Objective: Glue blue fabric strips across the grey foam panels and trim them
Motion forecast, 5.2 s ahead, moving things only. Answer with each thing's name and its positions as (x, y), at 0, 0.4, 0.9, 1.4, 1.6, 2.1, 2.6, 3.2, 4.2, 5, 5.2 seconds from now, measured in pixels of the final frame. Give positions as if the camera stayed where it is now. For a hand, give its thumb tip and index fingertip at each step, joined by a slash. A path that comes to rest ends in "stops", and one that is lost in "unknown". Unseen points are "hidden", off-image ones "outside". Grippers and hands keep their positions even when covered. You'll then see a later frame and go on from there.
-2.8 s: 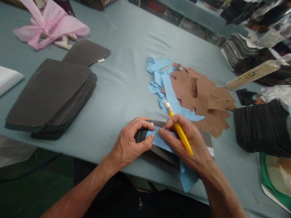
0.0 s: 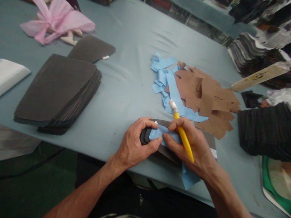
yellow-handled glue brush: (181, 130) (181, 130) (180, 130) (185, 136) (186, 137) (187, 137) (186, 136) (186, 137) (186, 136) (190, 135) (202, 137)
right hand: (166, 135)/(170, 131) (167, 135)/(169, 133) (167, 136)/(170, 134) (165, 141)/(173, 136) (166, 143)/(173, 136) (171, 140)/(176, 136) (171, 140)/(176, 135) (172, 141)/(177, 136) (172, 139)/(177, 136) (171, 138)/(180, 136) (180, 137)/(189, 137)

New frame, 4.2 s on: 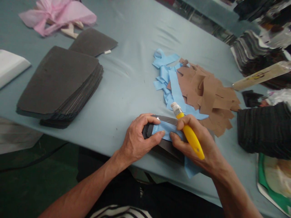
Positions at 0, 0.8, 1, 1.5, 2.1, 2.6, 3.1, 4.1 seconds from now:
yellow-handled glue brush: (188, 131) (191, 130) (204, 132) (233, 143) (230, 145) (230, 145) (228, 146) (230, 147)
blue fabric strip: (177, 134) (178, 135) (178, 138) (185, 140) (182, 138) stops
stack of grey foam panels: (176, 146) (177, 147) (178, 145) (184, 144) (180, 141) (176, 138) (174, 137) (174, 136)
left hand: (162, 132)/(158, 124) (160, 132)/(158, 124) (160, 131)/(157, 123) (159, 130)/(156, 123) (158, 128)/(153, 120) (156, 126)/(150, 119) stops
right hand: (174, 135)/(179, 131) (172, 133)/(182, 131) (181, 132)/(191, 132) (207, 139)/(216, 141) (212, 142)/(218, 145) (212, 143)/(218, 145) stops

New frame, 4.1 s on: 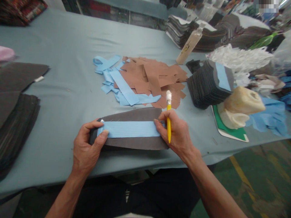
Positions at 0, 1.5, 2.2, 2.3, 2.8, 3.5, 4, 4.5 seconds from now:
yellow-handled glue brush: (169, 117) (182, 116) (185, 119) (183, 121) (178, 119) (181, 115) (186, 116) (179, 132)
right hand: (157, 121)/(160, 122) (167, 118)/(172, 119) (168, 121)/(175, 122) (166, 123)/(173, 124) (160, 123)/(168, 121) (160, 118)/(170, 117) (169, 115)/(177, 116) (162, 134)/(169, 133)

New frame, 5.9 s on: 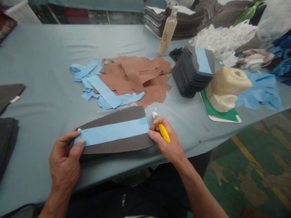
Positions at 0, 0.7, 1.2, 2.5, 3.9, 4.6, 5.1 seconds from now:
blue fabric strip: (113, 131) (112, 132) (112, 132) (114, 131) (130, 128) (128, 128) (124, 130)
stack of grey foam panels: (114, 133) (114, 134) (113, 134) (115, 134) (138, 125) (138, 124) (135, 125)
right hand: (148, 133)/(153, 126) (149, 134)/(153, 127) (146, 132)/(151, 128) (146, 139)/(153, 131) (152, 139)/(156, 132) (156, 136)/(157, 133) (150, 140)/(156, 133)

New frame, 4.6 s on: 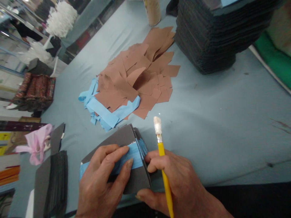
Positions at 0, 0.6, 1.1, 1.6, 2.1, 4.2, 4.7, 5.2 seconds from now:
yellow-handled glue brush: (163, 165) (165, 166) (165, 169) (170, 168) (164, 170) (166, 176) (168, 180) (169, 192)
blue fabric strip: (117, 163) (116, 165) (109, 168) (109, 168) (109, 168) (104, 170) (105, 170) (113, 163)
stack of grey foam panels: (118, 166) (117, 167) (108, 171) (123, 164) (122, 168) (107, 172) (106, 173) (112, 172)
left hand: (124, 158)/(126, 151) (126, 158)/(127, 151) (90, 181)/(77, 169) (57, 202)/(81, 166) (58, 185)/(84, 155) unknown
right hand: (137, 196)/(150, 174) (135, 196)/(149, 174) (137, 197)/(152, 174) (146, 182)/(162, 169) (142, 182)/(154, 167) (135, 198)/(147, 181) (137, 196)/(149, 185) (137, 205)/(149, 208)

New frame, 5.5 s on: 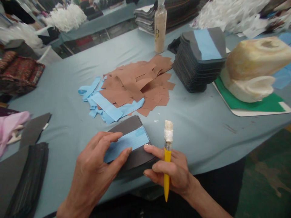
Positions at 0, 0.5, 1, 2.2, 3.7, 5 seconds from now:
yellow-handled glue brush: (167, 159) (168, 158) (170, 158) (170, 155) (185, 203) outside
left hand: (127, 148)/(121, 137) (120, 165)/(120, 159) (137, 165)/(136, 150) (99, 165)/(105, 150) (97, 169)/(105, 156) (100, 170)/(105, 157)
right hand: (146, 171)/(153, 170) (145, 170)/(153, 171) (147, 169)/(155, 171) (149, 166)/(156, 169) (163, 195)/(151, 171) (86, 189)/(117, 211)

